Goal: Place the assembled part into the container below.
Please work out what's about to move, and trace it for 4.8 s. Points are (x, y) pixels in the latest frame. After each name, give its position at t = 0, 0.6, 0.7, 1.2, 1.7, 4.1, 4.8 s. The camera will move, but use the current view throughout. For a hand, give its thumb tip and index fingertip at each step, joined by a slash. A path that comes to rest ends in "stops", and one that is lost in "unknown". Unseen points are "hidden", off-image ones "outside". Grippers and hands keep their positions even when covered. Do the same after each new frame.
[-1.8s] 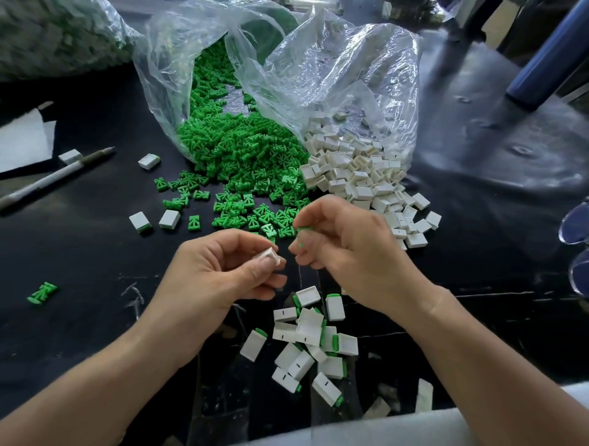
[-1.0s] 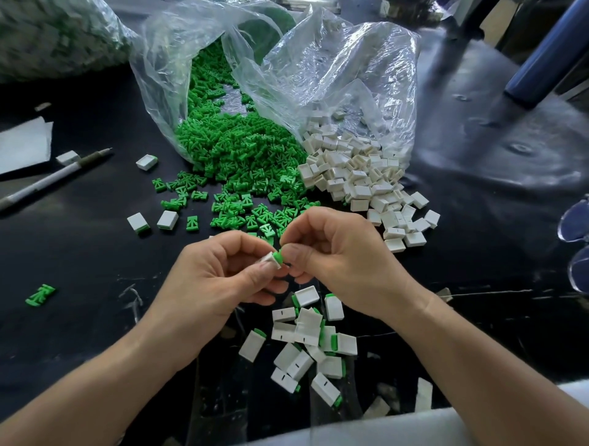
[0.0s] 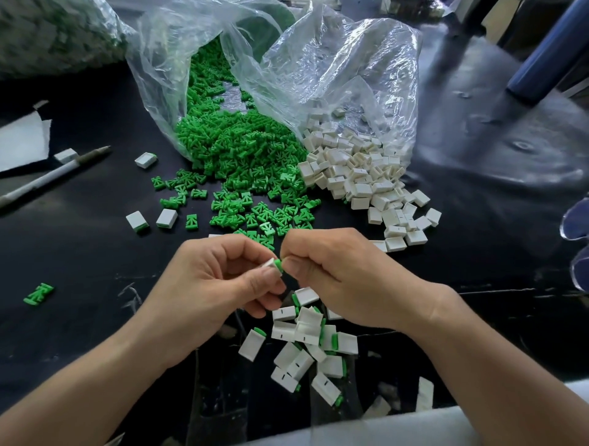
white plastic block: (270, 266) (274, 294) (273, 297) (259, 249) (260, 253) hidden hidden
green plastic clip: (278, 266) (282, 292) (282, 296) (267, 245) (271, 249) hidden hidden
left hand: (282, 280)/(285, 276) (282, 302)/(281, 310) (282, 305)/(279, 312) (272, 266)/(278, 258) (274, 270)/(278, 261) (293, 261)/(305, 235) (260, 267)/(290, 251)
right hand: (278, 258)/(294, 270) (294, 287)/(295, 293) (291, 290)/(294, 296) (265, 243)/(280, 267) (274, 242)/(283, 257) (264, 238)/(219, 265) (263, 248)/(256, 280)

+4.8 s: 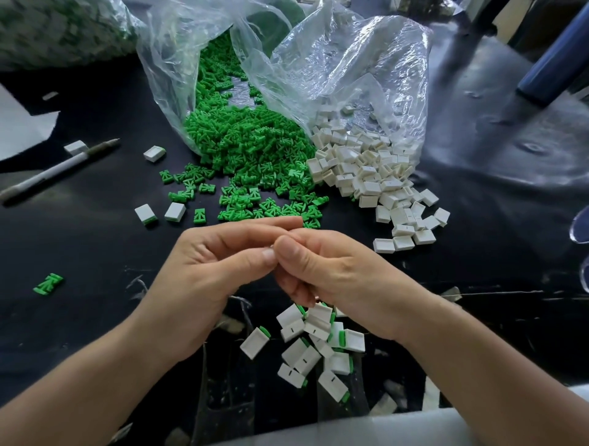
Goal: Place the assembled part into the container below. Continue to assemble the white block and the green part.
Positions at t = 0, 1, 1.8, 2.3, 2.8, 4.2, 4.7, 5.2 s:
white plastic block: hidden hidden hidden (295, 278) (325, 322) stops
green plastic clip: hidden hidden hidden (299, 263) (339, 326) stops
white plastic block: (383, 214) (383, 214) (383, 214) (383, 215) (383, 216) (293, 260) (292, 260) (287, 259)
green plastic clip: hidden hidden hidden hidden hidden (292, 237) (298, 239) (308, 233)
left hand: (271, 262)/(301, 247) (290, 262)/(302, 224) (288, 262)/(301, 233) (319, 301)/(310, 260) (304, 284)/(320, 270) (299, 275)/(310, 253) (302, 283)/(299, 260) (297, 279)/(291, 262)
right hand: (275, 243)/(267, 274) (265, 234)/(239, 251) (268, 232)/(243, 239) (322, 197)/(340, 226) (370, 215)/(372, 198) (293, 234)/(293, 226) (297, 239)/(286, 225) (305, 235)/(294, 231)

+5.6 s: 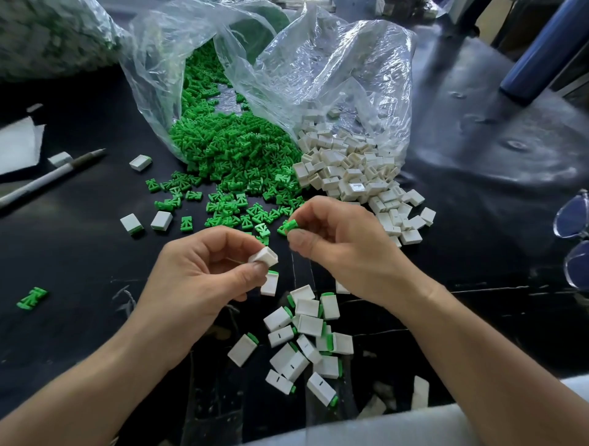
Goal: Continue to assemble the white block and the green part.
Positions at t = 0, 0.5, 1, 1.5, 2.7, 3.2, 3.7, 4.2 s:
green plastic clip: (290, 226) (279, 245) (274, 253) (268, 258) hidden (261, 252) hidden hidden
left hand: (274, 272)/(276, 251) (274, 274)/(273, 250) (274, 275)/(276, 251) (272, 271)/(273, 266) (280, 272)/(280, 254) (280, 269)/(285, 240) stops
right hand: (279, 236)/(280, 233) (275, 248)/(274, 243) (274, 251)/(267, 247) (269, 253)/(275, 267) (262, 238)/(237, 281) (252, 237)/(234, 284) (260, 247)/(257, 280) (250, 245)/(232, 253)

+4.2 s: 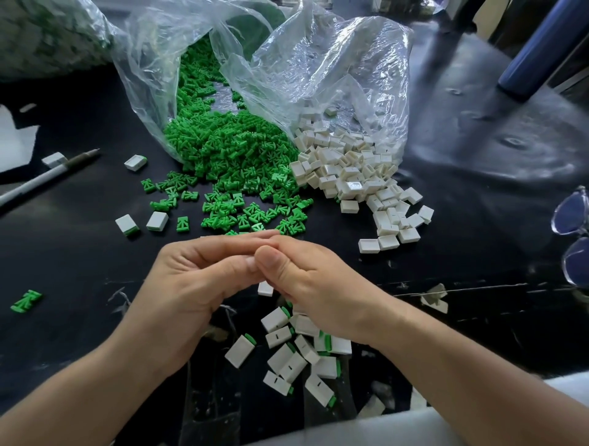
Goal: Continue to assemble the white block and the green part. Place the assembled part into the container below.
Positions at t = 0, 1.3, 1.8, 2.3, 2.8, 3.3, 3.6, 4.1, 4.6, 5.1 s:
white plastic block: hidden (285, 294) (285, 317) stops
green plastic clip: hidden (290, 281) (275, 326) stops
white plastic block: (349, 206) hidden (349, 216) (261, 266) (262, 267) (259, 269) (257, 260) (250, 252) (251, 246) (258, 257)
green plastic clip: hidden hidden hidden hidden hidden (297, 231) (294, 233) (286, 229) (276, 236) (274, 252)
left hand: (268, 271)/(281, 245) (288, 302)/(299, 271) (283, 288)/(298, 277) (280, 285)/(291, 242) (273, 282)/(280, 250) (274, 281)/(278, 268) (267, 272)/(268, 258) (263, 260)/(267, 252) (253, 253)/(255, 243) (265, 266)/(264, 255)
right hand: (246, 246)/(229, 253) (325, 202)/(326, 198) (342, 210)/(344, 204) (256, 262)/(273, 263) (296, 221)/(286, 194) (294, 230)/(291, 219) (287, 222)/(301, 221) (279, 234)/(280, 226) (275, 240)/(274, 236) (273, 251)/(269, 251)

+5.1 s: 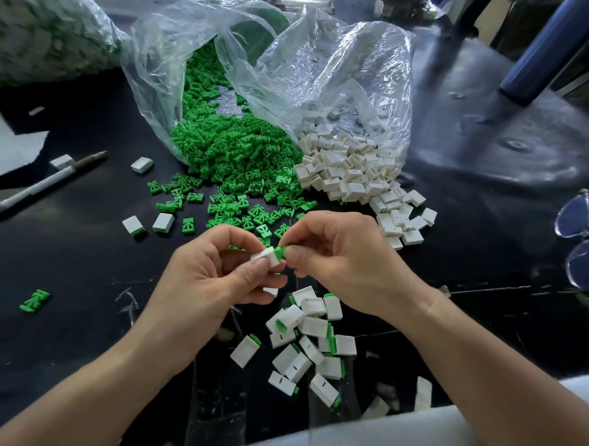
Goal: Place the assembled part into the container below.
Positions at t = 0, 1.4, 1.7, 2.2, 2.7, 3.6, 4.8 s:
green plastic clip: (279, 253) (267, 247) (273, 248) (271, 252) (270, 257) (262, 251) hidden
left hand: (271, 267)/(269, 256) (270, 268)/(268, 256) (266, 267)/(270, 258) (284, 276)/(287, 256) (275, 275)/(283, 251) (275, 265)/(290, 241) (260, 274)/(287, 257)
right hand: (278, 252)/(274, 253) (259, 245)/(278, 263) (268, 219)/(237, 277) (260, 241)/(239, 271) (270, 232)/(248, 292) (258, 242)/(237, 278) (247, 254)/(251, 278)

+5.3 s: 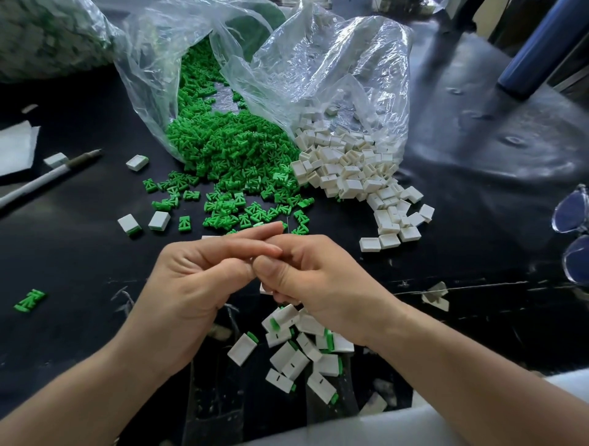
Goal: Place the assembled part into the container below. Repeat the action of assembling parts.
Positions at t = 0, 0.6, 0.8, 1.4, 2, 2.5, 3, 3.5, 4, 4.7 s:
white plastic block: hidden (267, 258) (268, 257) (307, 321) stops
green plastic clip: hidden (267, 242) (267, 242) (320, 328) stops
white plastic block: (352, 187) (352, 187) (352, 187) (352, 187) (290, 221) (263, 265) (259, 261) (260, 260) (260, 260) (264, 272)
green plastic clip: hidden hidden hidden (298, 232) (298, 232) (298, 232) (304, 232) (273, 246) (272, 251) (273, 269)
left hand: (259, 267)/(293, 241) (264, 258)/(288, 237) (276, 263)/(283, 234) (287, 292)/(305, 275) (264, 261)/(272, 222) (269, 273)/(277, 254) (268, 276)/(266, 257) (271, 271)/(266, 257) (275, 270)/(268, 260) (287, 280)/(277, 280)
right hand: (243, 259)/(244, 279) (265, 223)/(261, 282) (271, 215)/(262, 286) (350, 190)/(350, 159) (289, 229)/(282, 204) (301, 214)/(290, 199) (296, 232)/(300, 228) (276, 244)/(272, 237) (272, 256)/(268, 253) (270, 262)/(291, 272)

